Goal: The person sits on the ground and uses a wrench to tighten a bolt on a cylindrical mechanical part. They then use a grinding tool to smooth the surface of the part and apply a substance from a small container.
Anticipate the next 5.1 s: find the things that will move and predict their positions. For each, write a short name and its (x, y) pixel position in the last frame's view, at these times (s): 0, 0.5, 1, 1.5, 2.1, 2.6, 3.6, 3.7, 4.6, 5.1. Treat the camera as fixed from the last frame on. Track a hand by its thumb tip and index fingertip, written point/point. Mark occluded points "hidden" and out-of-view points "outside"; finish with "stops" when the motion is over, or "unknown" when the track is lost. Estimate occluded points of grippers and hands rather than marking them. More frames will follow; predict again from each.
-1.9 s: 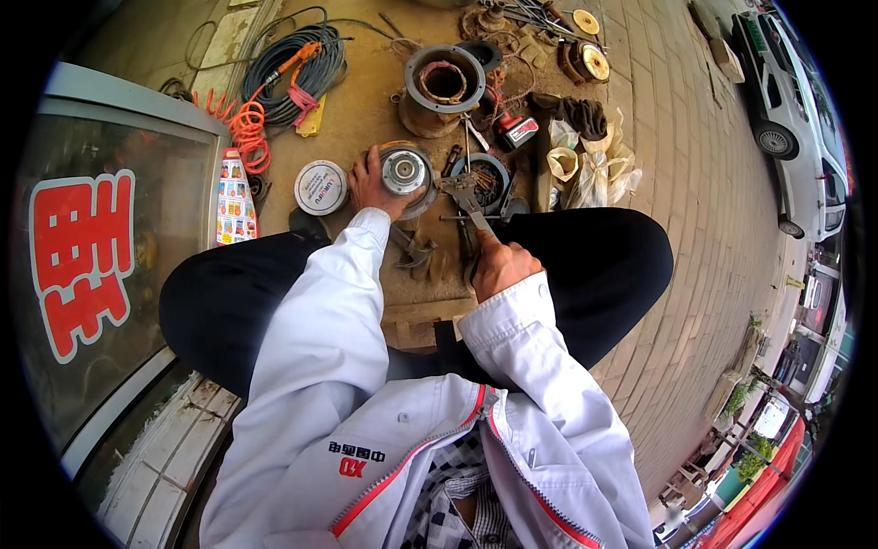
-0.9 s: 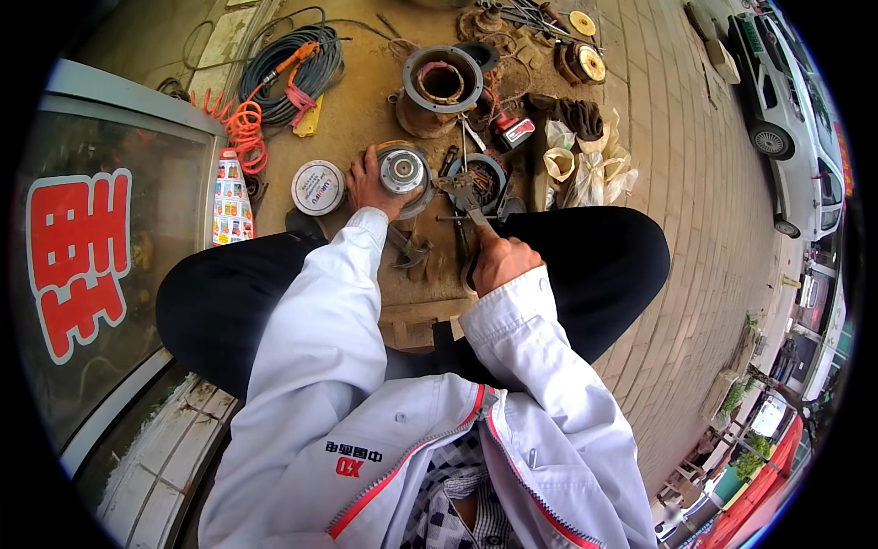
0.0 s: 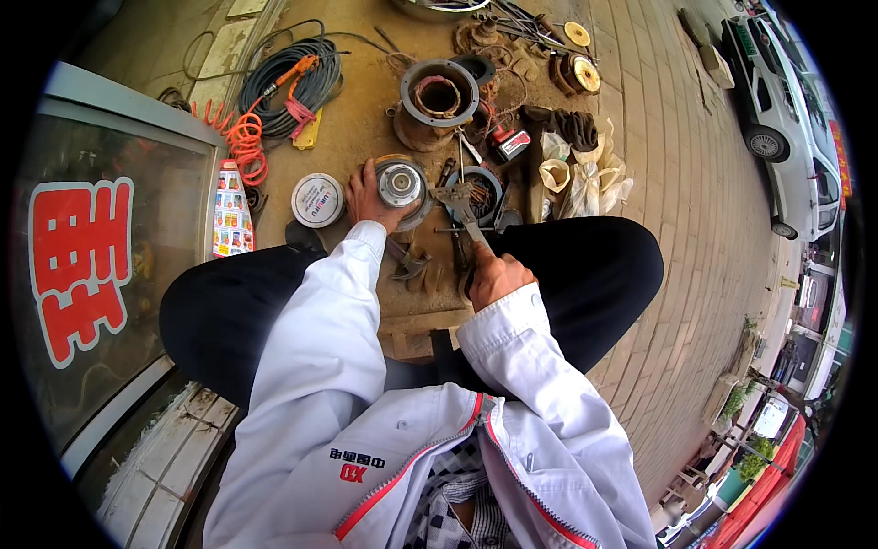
metal wrench with long flat handle: (472, 228) (473, 226) (470, 218) (468, 216) (468, 224) (472, 236) (468, 218) (472, 232) (458, 216) (445, 221)
cylindrical motor rotor with round end cover: (399, 187) (398, 187) (399, 183) (402, 182) (397, 183) (400, 185) (399, 186) (402, 190) (382, 184) (375, 183)
left hand: (414, 202)/(367, 155) (415, 203)/(367, 157) (414, 201)/(367, 154) (414, 202)/(367, 155) (408, 207)/(374, 149) (409, 207)/(373, 149) (412, 207)/(374, 151) (412, 209)/(374, 152) (400, 207)/(357, 157) (397, 206)/(354, 156)
right hand: (482, 268)/(479, 237) (486, 266)/(483, 242) (483, 271)/(477, 238) (481, 266)/(477, 236) (481, 278)/(477, 244) (482, 281)/(479, 249) (482, 266)/(477, 237) (485, 271)/(480, 244) (445, 221)/(455, 197) (430, 203)/(443, 196)

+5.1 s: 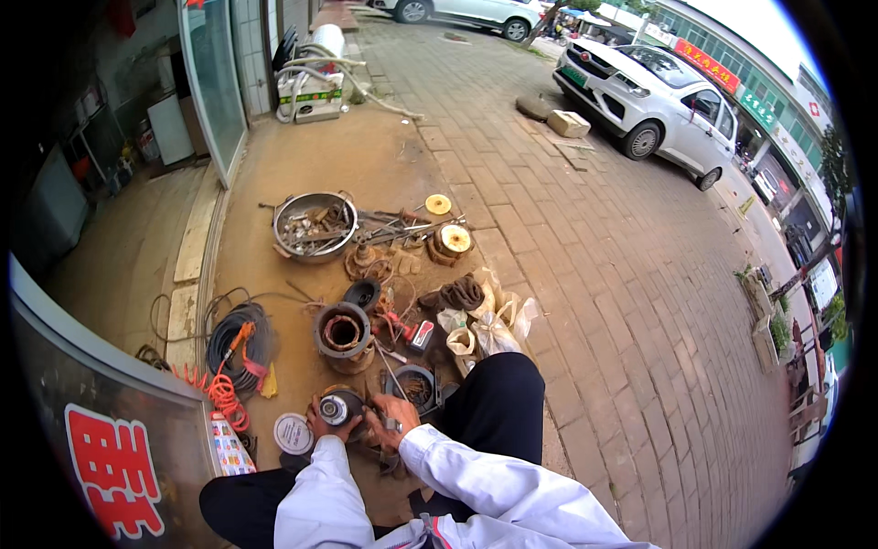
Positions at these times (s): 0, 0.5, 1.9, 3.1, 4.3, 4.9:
metal wrench with long flat handle: (387, 421) (404, 424) (422, 432) (423, 434) (422, 423) (421, 418)
right hand: (370, 413)/(378, 405) (386, 416)/(385, 404) (395, 416)/(394, 413) (395, 413)/(394, 411) (394, 411)/(393, 407) (390, 404)/(390, 400)

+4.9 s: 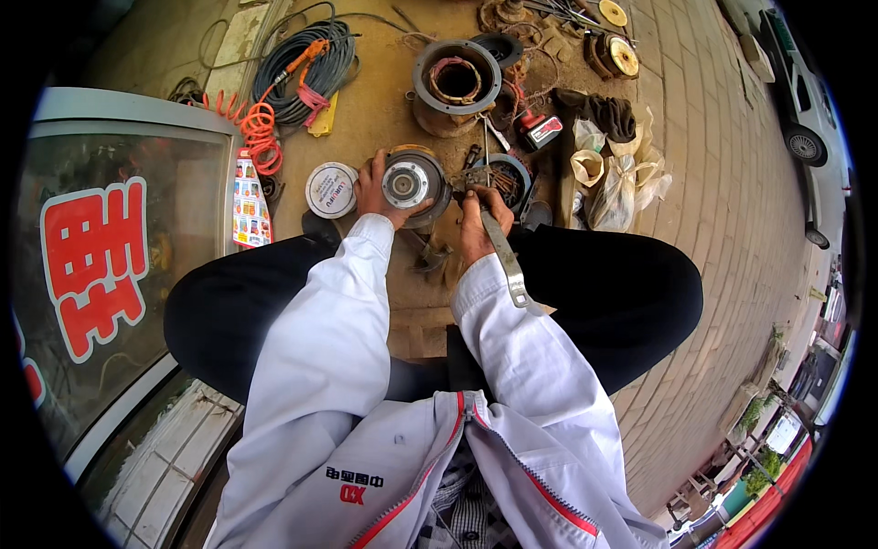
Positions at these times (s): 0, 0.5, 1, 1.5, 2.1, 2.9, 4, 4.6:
metal wrench with long flat handle: (497, 233) (489, 233) (484, 255) (489, 238) (490, 243) (491, 233) (487, 261) (484, 258)
right hand: (469, 198)/(469, 192) (465, 193)/(470, 188) (464, 210)/(468, 207) (466, 201)/(469, 197) (466, 202)/(469, 199) (465, 196)/(469, 192) (464, 213)/(468, 210) (464, 209)/(468, 206)

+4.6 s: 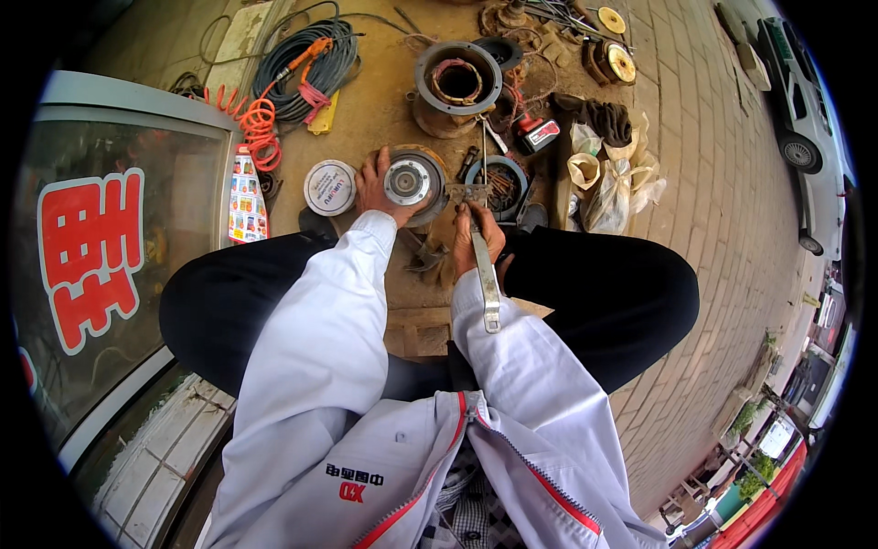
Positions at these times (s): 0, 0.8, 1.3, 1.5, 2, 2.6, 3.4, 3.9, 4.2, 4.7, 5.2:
metal wrench with long flat handle: (481, 254) (483, 252) (486, 244) (485, 256) (484, 257) (486, 255) (487, 255) (483, 248) (479, 262) (483, 248) (490, 235)

